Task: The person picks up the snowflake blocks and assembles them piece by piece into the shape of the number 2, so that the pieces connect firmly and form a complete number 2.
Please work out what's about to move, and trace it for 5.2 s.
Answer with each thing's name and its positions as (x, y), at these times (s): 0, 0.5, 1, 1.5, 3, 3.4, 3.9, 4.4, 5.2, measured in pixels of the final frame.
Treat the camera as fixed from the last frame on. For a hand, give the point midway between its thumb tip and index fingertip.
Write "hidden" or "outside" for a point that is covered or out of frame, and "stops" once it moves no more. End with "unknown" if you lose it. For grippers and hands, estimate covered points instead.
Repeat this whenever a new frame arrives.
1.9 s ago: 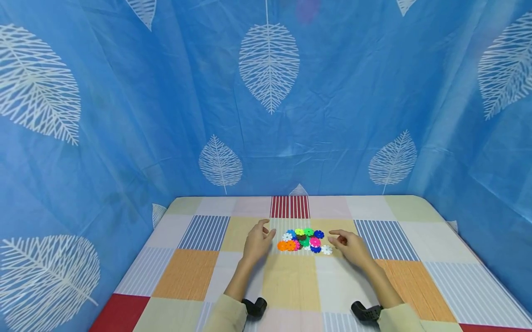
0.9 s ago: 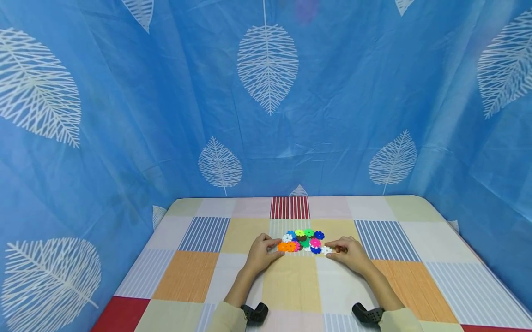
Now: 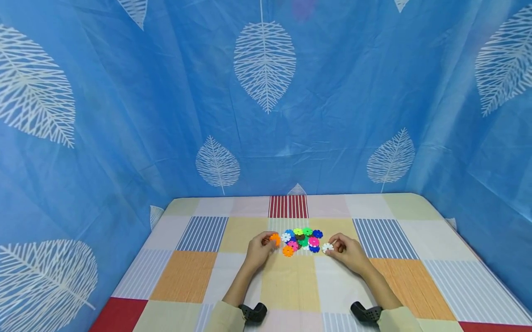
orange snowflake block: (275, 240) (290, 241) (298, 246) (298, 250) (280, 238) (281, 239) (285, 242) (289, 244) (290, 247)
white snowflake block: (327, 247) (317, 245) (308, 249) (306, 251) (273, 238) (274, 238) (277, 241) (281, 242) (298, 248)
left hand: (278, 239) (293, 240) (301, 245) (301, 250) (282, 238) (284, 239) (288, 242) (292, 243) (292, 248)
right hand: (330, 249) (320, 248) (311, 253) (309, 255) (315, 243) (315, 244) (312, 241) (308, 245) (308, 249)

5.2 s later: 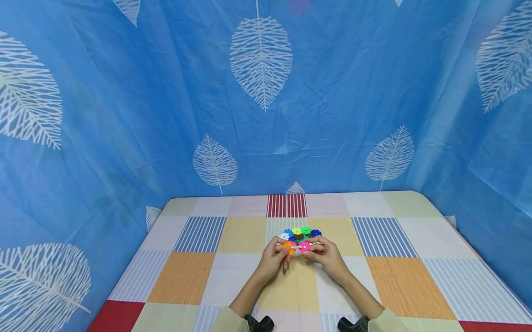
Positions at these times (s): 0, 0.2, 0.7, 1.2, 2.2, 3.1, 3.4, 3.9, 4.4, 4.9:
orange snowflake block: (288, 247) (288, 247) (290, 259) (289, 260) (286, 260) (288, 259) (288, 259) (288, 262) (288, 263) (288, 270)
white snowflake block: (296, 248) (296, 248) (295, 252) (294, 253) (290, 252) (292, 252) (292, 253) (292, 256) (292, 256) (292, 261)
pink snowflake block: (305, 247) (305, 247) (301, 247) (298, 246) (295, 244) (297, 245) (297, 246) (298, 249) (298, 250) (296, 253)
left hand: (291, 248) (291, 247) (298, 246) (298, 247) (295, 248) (296, 250) stops

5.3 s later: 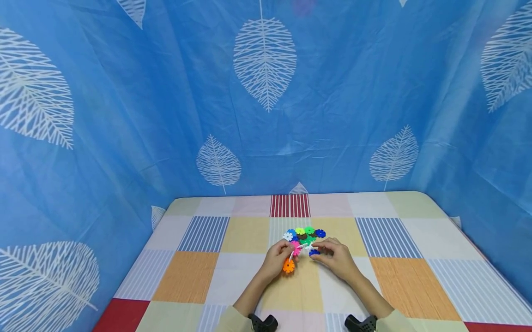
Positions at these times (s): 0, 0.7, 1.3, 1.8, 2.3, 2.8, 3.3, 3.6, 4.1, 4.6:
orange snowflake block: (288, 267) (289, 266) (287, 266) (286, 269) (287, 271) (288, 273) (286, 276) stops
white snowflake block: (292, 257) (291, 257) (290, 257) hidden hidden hidden (288, 268) stops
blue snowflake block: (314, 254) (316, 252) (312, 247) (309, 245) (309, 248) (307, 248) (304, 249) stops
right hand: (313, 253) (315, 255) (315, 246) (313, 245) (312, 248) (310, 248) (307, 247) (320, 234) (323, 232) (324, 236)

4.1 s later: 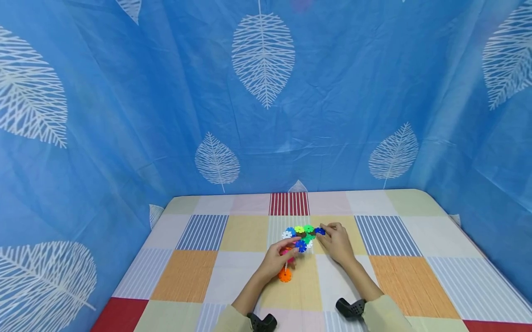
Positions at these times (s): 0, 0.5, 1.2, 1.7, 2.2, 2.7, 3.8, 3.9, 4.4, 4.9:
dark blue snowflake block: (320, 231) (320, 235) (309, 246) (309, 248) (307, 246) (307, 245) stops
light green snowflake block: (308, 228) (308, 228) (308, 228) (308, 228) (308, 228) (313, 227) (316, 231) (315, 233) (312, 242) (312, 242)
right hand: (322, 230) (323, 235) (314, 249) (313, 252) (311, 248) (320, 231) (322, 229) (322, 232) (318, 241) (318, 241)

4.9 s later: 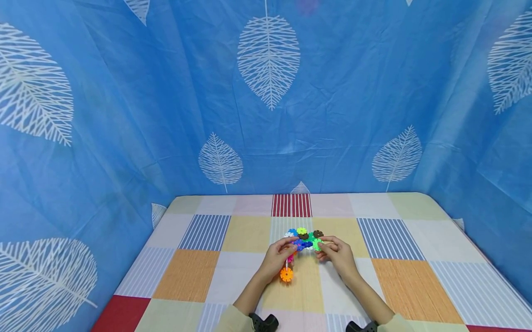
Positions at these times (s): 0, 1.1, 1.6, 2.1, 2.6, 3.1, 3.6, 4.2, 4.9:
orange snowflake block: (286, 275) (286, 275) (285, 274) (287, 276) (288, 275) (290, 277) (294, 282) (291, 285) (289, 285)
blue snowflake block: (300, 244) (300, 245) (300, 245) (300, 245) (300, 244) (301, 244) (294, 248) (289, 249) hidden
dark blue snowflake block: (308, 244) (309, 245) (308, 245) (308, 246) (308, 245) (307, 244) (300, 245) (295, 244) (294, 245)
light green snowflake block: (317, 243) (317, 243) (316, 244) (315, 245) (316, 244) (314, 243) (309, 240) stops

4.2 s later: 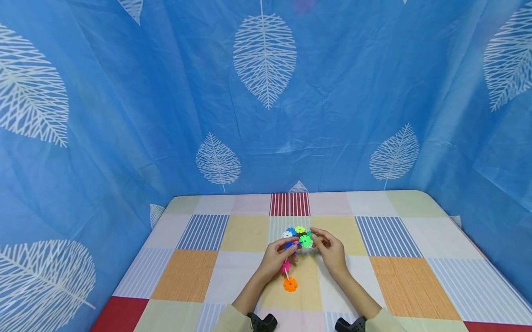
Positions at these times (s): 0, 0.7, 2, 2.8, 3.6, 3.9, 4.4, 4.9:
dark blue snowflake block: (293, 243) (292, 244) (291, 245) (290, 246) (285, 246) (286, 247) (287, 245) (280, 245)
light green snowflake block: (305, 241) (304, 241) (302, 241) (302, 242) (299, 244) (299, 243) (298, 240) (291, 238)
brown snowflake block: (317, 232) (318, 232) (310, 243) (310, 244) (307, 246) (306, 245) (306, 243) (300, 240)
left hand: (300, 243) (299, 244) (297, 242) (297, 243) (298, 243) (298, 243) (298, 241) (292, 236)
right hand: (313, 234) (319, 233) (313, 247) (311, 248) (307, 251) (307, 250) (307, 246) (306, 239)

